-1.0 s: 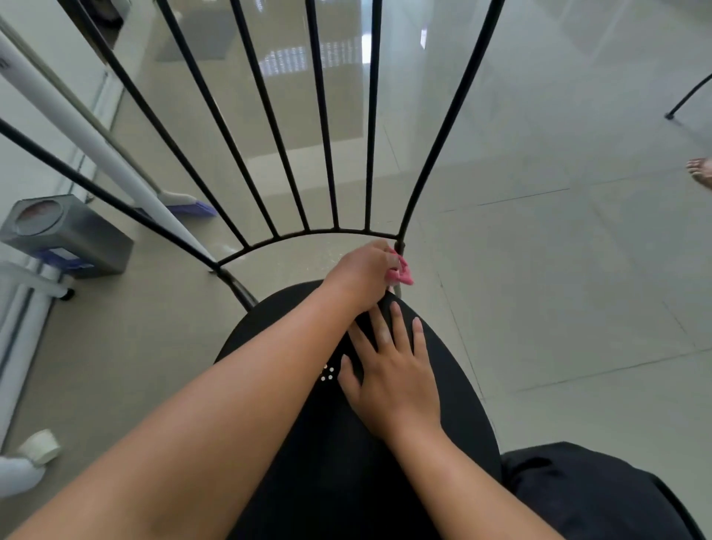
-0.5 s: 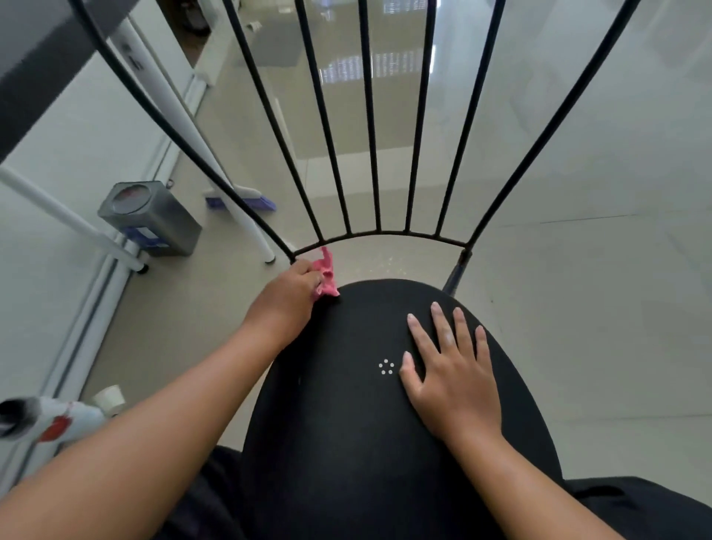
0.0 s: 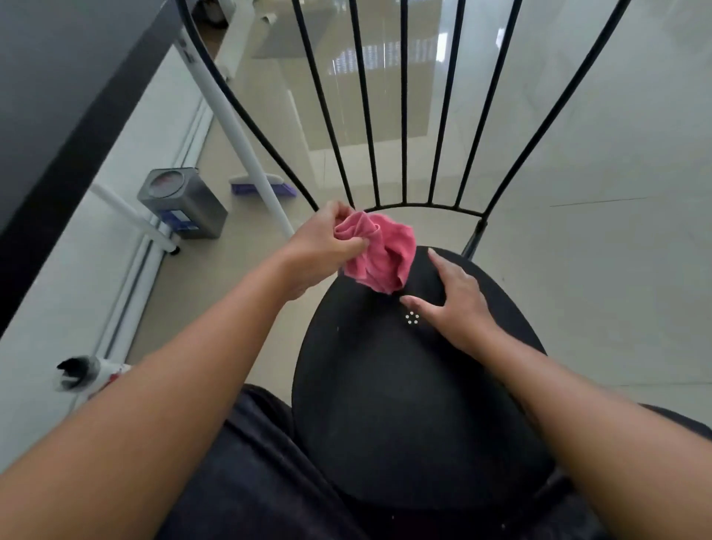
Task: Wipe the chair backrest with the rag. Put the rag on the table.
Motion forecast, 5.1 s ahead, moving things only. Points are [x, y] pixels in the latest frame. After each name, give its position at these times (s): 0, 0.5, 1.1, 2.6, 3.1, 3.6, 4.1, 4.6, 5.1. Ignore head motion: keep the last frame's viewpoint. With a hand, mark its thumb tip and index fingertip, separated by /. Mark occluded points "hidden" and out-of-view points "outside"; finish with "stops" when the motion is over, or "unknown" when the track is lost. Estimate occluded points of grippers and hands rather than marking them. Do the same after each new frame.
pink rag: [379, 252] [368, 293] [444, 387] [367, 224] outside outside outside outside outside
left hand: [369, 240]/[364, 222] [284, 293]/[294, 293] [373, 306]/[376, 279] [320, 191]/[314, 195] outside unknown
right hand: [400, 300]/[423, 254] [375, 321]/[364, 295] [452, 423]/[430, 380] [403, 161]/[394, 164] outside outside outside outside outside/[6, 73]

